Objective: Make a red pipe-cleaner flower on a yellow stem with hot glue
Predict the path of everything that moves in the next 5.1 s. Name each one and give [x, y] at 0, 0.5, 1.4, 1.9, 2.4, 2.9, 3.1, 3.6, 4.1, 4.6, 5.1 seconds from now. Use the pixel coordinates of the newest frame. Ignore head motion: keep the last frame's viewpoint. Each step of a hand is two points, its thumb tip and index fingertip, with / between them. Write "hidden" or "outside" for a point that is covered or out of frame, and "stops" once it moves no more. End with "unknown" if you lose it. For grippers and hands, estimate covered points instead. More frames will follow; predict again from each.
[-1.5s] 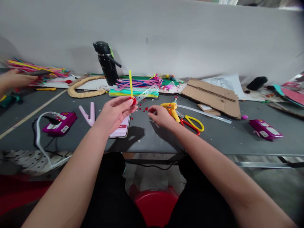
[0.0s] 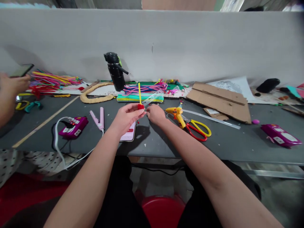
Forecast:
red pipe-cleaner flower on yellow stem: [141, 103] [141, 103] [158, 111] [157, 111] [160, 113] stops
left hand: [145, 111]/[143, 106] [144, 111]/[143, 106] [162, 121]/[160, 112] [162, 121]/[160, 112] [163, 123]/[161, 114] [163, 123]/[161, 116] [163, 123]/[161, 116] [163, 124]/[162, 116] stops
right hand: [147, 112]/[147, 113] [151, 110]/[150, 111] [161, 119]/[161, 116] [164, 116]/[164, 118] [163, 119]/[162, 120] [162, 120]/[162, 121] [162, 119]/[162, 121] [160, 119]/[164, 122] stops

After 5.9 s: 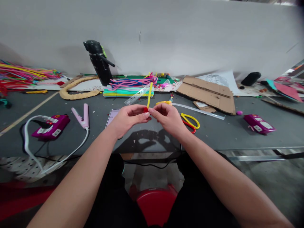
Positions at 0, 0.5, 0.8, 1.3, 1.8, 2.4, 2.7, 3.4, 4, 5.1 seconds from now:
yellow hot glue gun: [164, 103] [164, 103] [164, 103] [164, 103] [164, 103] [164, 103] [164, 103] [164, 106] [169, 112] [167, 113]
left hand: [150, 115]/[151, 109] [149, 115]/[148, 107] [147, 111]/[148, 106] [146, 108]/[148, 107] [140, 102]/[148, 107] [149, 118]/[151, 107] [149, 116]/[149, 108] [146, 115]/[146, 109] stops
right hand: [146, 109]/[152, 113] [148, 109]/[152, 115] [146, 110]/[151, 115] [146, 111]/[151, 116] [146, 110]/[151, 115] [146, 111]/[151, 114] [151, 114]/[158, 122] [163, 111]/[166, 112] [159, 120]/[163, 123] [162, 123]/[166, 126]

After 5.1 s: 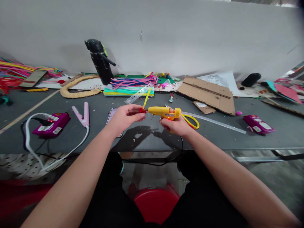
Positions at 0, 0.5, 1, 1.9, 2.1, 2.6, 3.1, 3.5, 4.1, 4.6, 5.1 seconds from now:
red pipe-cleaner flower on yellow stem: [143, 106] [144, 106] [143, 106] [143, 105] [135, 99] [127, 99] [123, 102] [126, 103] [133, 104] [141, 104] [143, 104]
yellow hot glue gun: [167, 113] [167, 113] [167, 113] [168, 113] [170, 110] [164, 104] [164, 106] [163, 103] stops
small red pipe-cleaner petal: hidden hidden hidden hidden [142, 114] [142, 114] [142, 114] [142, 114] [146, 111] [149, 108] [149, 110]
left hand: [146, 115]/[145, 109] [146, 114]/[145, 109] [145, 114]/[144, 108] [146, 113]/[145, 107] [138, 107]/[136, 101] [131, 107]/[130, 102] [127, 110]/[126, 104] [129, 110]/[128, 105] [137, 112]/[135, 106] [144, 111]/[142, 106] [146, 112]/[145, 106]
right hand: [162, 122]/[166, 125] [162, 122]/[166, 125] [162, 122]/[166, 125] [162, 122]/[167, 124] [162, 117]/[165, 121] [158, 107]/[164, 110] [169, 119]/[175, 118] [145, 114]/[145, 115] [143, 112]/[145, 117] [148, 112]/[148, 108] [148, 109]/[150, 112]

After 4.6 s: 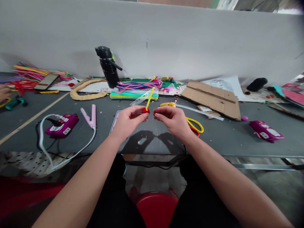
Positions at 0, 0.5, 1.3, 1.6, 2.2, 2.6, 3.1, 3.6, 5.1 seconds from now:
red pipe-cleaner flower on yellow stem: [147, 108] [149, 108] [149, 108] [150, 108] [150, 109] [151, 111] [152, 111] [151, 111] [129, 103]
left hand: [150, 115]/[148, 109] [152, 116]/[150, 110] [152, 115]/[150, 110] [153, 116]/[150, 110] [155, 117]/[151, 111] [155, 118]/[151, 112] [156, 118]/[151, 112] [155, 118]/[150, 112] [133, 109]/[131, 104]
right hand: [154, 115]/[154, 112] [154, 113]/[156, 116] [152, 115]/[153, 120] [150, 118]/[153, 123] [152, 113]/[154, 118] [150, 114]/[155, 119] [150, 114]/[155, 120] [150, 113]/[158, 123] [145, 111]/[145, 110]

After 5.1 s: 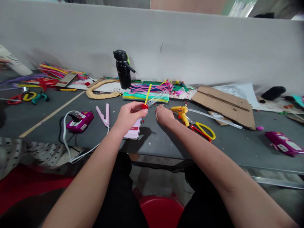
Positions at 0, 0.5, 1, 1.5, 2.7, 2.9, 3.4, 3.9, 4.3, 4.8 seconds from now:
red pipe-cleaner flower on yellow stem: [145, 104] [158, 109] [165, 110] [166, 110] [169, 113] [170, 114] [170, 114] [167, 110] [168, 111] [169, 111]
left hand: [149, 111]/[146, 105] [162, 116]/[159, 112] [171, 117]/[167, 112] [171, 117]/[167, 113] [175, 123]/[172, 116] [175, 123]/[173, 117] [175, 123]/[172, 117] [172, 118]/[168, 111] stops
right hand: [157, 113]/[156, 111] [165, 113]/[166, 117] [171, 113]/[171, 118] [168, 115]/[169, 121] [171, 118]/[170, 120] [172, 119]/[169, 120] [172, 118]/[170, 121] [176, 111]/[173, 115] stops

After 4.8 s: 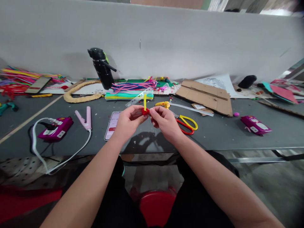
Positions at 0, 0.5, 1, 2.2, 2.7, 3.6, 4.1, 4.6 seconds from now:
red pipe-cleaner flower on yellow stem: [145, 108] [145, 109] [145, 107] [144, 108] [121, 99] [123, 101] [134, 104] [142, 106]
left hand: [151, 116]/[147, 110] [151, 115]/[147, 110] [149, 116]/[147, 109] [144, 110]/[147, 108] [122, 103]/[123, 100] [123, 104]/[125, 101] [135, 108]/[137, 105] [142, 110]/[143, 107]
right hand: [149, 108]/[151, 114] [148, 109]/[149, 115] [149, 108]/[152, 116] [151, 106]/[153, 114] [138, 124]/[139, 123] [129, 120]/[126, 121] [145, 113]/[147, 110] [147, 112]/[148, 114]

